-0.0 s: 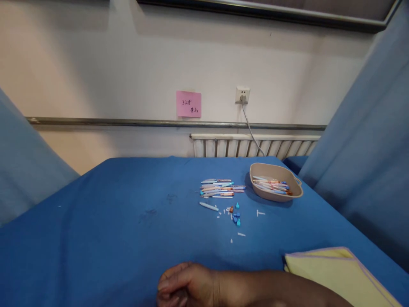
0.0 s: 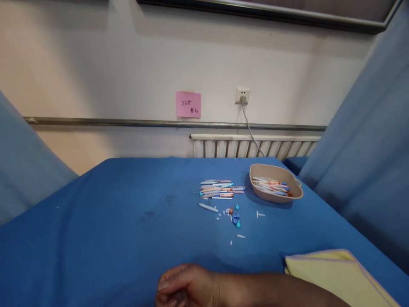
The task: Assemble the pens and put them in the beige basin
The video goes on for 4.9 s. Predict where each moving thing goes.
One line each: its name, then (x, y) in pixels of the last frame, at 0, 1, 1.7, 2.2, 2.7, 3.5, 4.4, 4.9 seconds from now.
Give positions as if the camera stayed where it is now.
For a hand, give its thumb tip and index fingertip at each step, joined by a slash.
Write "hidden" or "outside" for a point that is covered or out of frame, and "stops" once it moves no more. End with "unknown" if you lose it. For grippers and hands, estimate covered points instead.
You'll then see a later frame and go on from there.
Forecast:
white ink refill: hidden hidden (221, 201) (222, 194) (219, 199) (221, 200) (218, 209) (217, 209)
right hand: (164, 293)/(169, 295) (211, 217)/(208, 216) (231, 203)/(228, 203) (231, 198)/(229, 201) (230, 197)/(230, 203) (231, 196)/(231, 202) (221, 209)/(219, 212) (218, 212)/(214, 207)

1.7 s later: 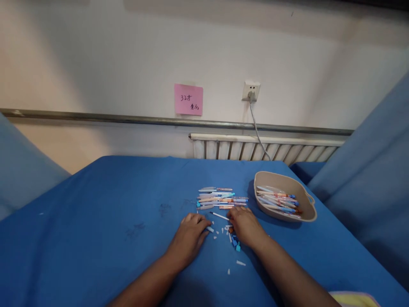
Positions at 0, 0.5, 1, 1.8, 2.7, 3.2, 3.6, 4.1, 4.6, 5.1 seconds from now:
pale blue pen body: (209, 229) (200, 219) (200, 219) (201, 223) (209, 232) (205, 236) (205, 233) (204, 231) (215, 244) (205, 232)
white ink refill: (220, 217) (222, 210) (218, 217) (220, 219) (216, 231) (215, 230) (215, 230) (214, 227) (220, 247) (212, 226)
orange patterned pen barrel: hidden hidden (226, 209) (226, 209) (226, 209) (226, 209) (226, 209) (223, 209) (222, 217) (223, 211)
left hand: (208, 232)/(213, 227) (202, 220)/(202, 218) (201, 221)/(206, 217) (203, 224)/(206, 221) (211, 236)/(215, 232) (211, 240)/(214, 224) (209, 237)/(211, 222) (207, 234)/(210, 222) (217, 245)/(222, 244) (208, 235)/(213, 231)
right hand: (232, 220)/(229, 218) (232, 217)/(229, 219) (231, 217)/(231, 223) (232, 216)/(232, 222) (220, 232)/(218, 234) (216, 236)/(212, 228) (220, 225)/(222, 233) (229, 214)/(224, 210) (230, 219)/(225, 219) (224, 216)/(221, 206)

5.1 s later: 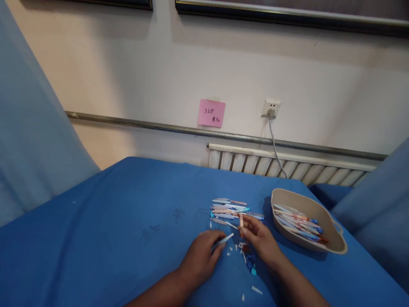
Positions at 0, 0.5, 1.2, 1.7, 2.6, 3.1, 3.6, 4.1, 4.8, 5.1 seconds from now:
pale blue pen body: (222, 241) (221, 236) (221, 243) (229, 246) (224, 250) (225, 250) (227, 250) (229, 240) (239, 252) (234, 253)
orange patterned pen barrel: (242, 222) (241, 225) (237, 239) (240, 242) (240, 248) (236, 248) (240, 251) (235, 241) (251, 252) (244, 252)
left hand: (225, 245)/(229, 242) (223, 238)/(228, 237) (227, 245)/(232, 242) (231, 248)/(235, 249) (229, 253)/(232, 243) (230, 254)/(234, 244) (230, 253)/(235, 244) (231, 247)/(234, 241) (242, 257)/(244, 249) (239, 255)/(241, 249)
right hand: (242, 228)/(238, 217) (244, 227)/(238, 225) (237, 238)/(235, 242) (238, 246)/(234, 247) (235, 248)/(235, 255) (234, 249)/(235, 257) (236, 251)/(236, 255) (241, 237)/(236, 238) (258, 265)/(261, 264) (255, 273)/(258, 262)

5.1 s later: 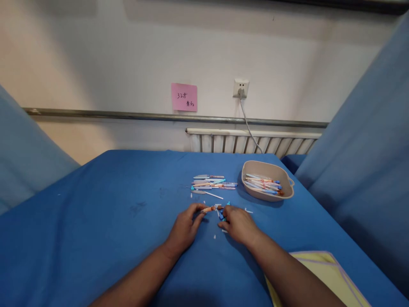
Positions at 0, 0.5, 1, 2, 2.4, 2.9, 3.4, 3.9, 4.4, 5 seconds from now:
pale blue pen body: (202, 211) (200, 211) (200, 209) (199, 216) (201, 220) (200, 223) (200, 219) (203, 219) stops
orange patterned pen barrel: (209, 209) (203, 212) (207, 207) (206, 213) (206, 218) (206, 220) (206, 216) (209, 217) stops
teal pen cap: hidden hidden (230, 202) (225, 221) (223, 229) (218, 232) hidden hidden hidden (219, 209)
small white pen plunger: (224, 231) (224, 231) (224, 231) (225, 230) (219, 222) (218, 216) (217, 211) (217, 214) (216, 215) hidden
left hand: (205, 212)/(208, 209) (201, 212)/(202, 211) (201, 212)/(204, 207) (205, 218)/(208, 220) (210, 222)/(216, 221) (213, 226)/(214, 228) (210, 221)/(212, 221) (210, 221)/(212, 222) (210, 221)/(215, 220) (210, 219)/(216, 220)
right hand: (221, 224)/(225, 217) (226, 220)/(226, 217) (232, 195)/(234, 208) (228, 230)/(228, 228) (215, 220)/(220, 225) (212, 223)/(216, 231) (219, 209)/(221, 217) (221, 213)/(222, 219) (220, 216)/(217, 220) (222, 205)/(224, 209)

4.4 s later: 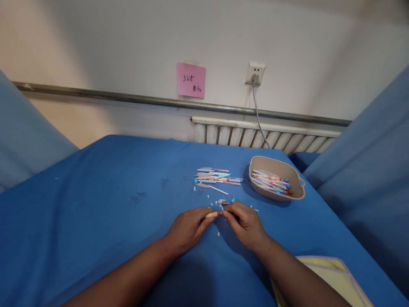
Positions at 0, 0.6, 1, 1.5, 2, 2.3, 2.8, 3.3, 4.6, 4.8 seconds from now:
pale blue pen body: (208, 216) (208, 215) (209, 215) (209, 216) (211, 221) (211, 218) (211, 218) (206, 212) (202, 218) (221, 196)
orange patterned pen barrel: (213, 214) (214, 214) (215, 214) (215, 214) (216, 219) (216, 214) (216, 214) (211, 206) (210, 196) (229, 177)
teal pen cap: hidden (227, 207) (225, 208) (226, 208) (226, 207) (226, 207) (225, 207) (218, 196) (213, 184) (236, 166)
left hand: (216, 219)/(219, 217) (215, 217)/(221, 217) (216, 217)/(220, 219) (216, 218)/(219, 220) (219, 221)/(220, 231) (217, 217)/(219, 225) (216, 217)/(214, 226) (209, 210)/(211, 219) (213, 199)/(213, 203) (232, 182)/(230, 187)
right hand: (226, 214)/(223, 219) (229, 202)/(231, 207) (228, 204)/(230, 208) (226, 208)/(228, 210) (223, 212)/(226, 213) (234, 203)/(225, 205) (230, 203)/(226, 209) (231, 201)/(222, 202) (220, 210)/(215, 207) (219, 211)/(214, 207)

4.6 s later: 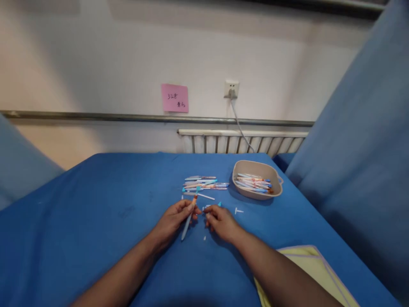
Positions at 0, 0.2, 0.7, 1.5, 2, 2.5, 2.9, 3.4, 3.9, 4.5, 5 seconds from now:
pale blue pen body: (187, 224) (202, 201) (253, 170) hidden hidden hidden hidden hidden hidden hidden hidden
orange patterned pen barrel: (194, 202) (209, 182) (261, 170) hidden hidden hidden hidden hidden hidden hidden hidden
teal pen cap: (197, 191) (215, 172) (269, 169) hidden hidden hidden hidden hidden hidden hidden hidden
left hand: (197, 205)/(198, 209) (212, 187)/(212, 192) (261, 173)/(257, 174) (260, 182)/(256, 182) (261, 182)/(259, 182) (191, 192)/(191, 193) (180, 204)/(182, 204) (188, 199)/(192, 194) (185, 195)/(186, 194) (189, 196)/(192, 194) (189, 197)/(194, 196)
right hand: (207, 215)/(203, 214) (206, 216)/(201, 214) (206, 218)/(202, 213) (203, 215)/(199, 206) (205, 216)/(200, 210) (213, 203)/(216, 213) (219, 200)/(221, 207) (211, 201)/(208, 196) (212, 207)/(210, 204) (213, 193)/(210, 196) (214, 193)/(211, 197)

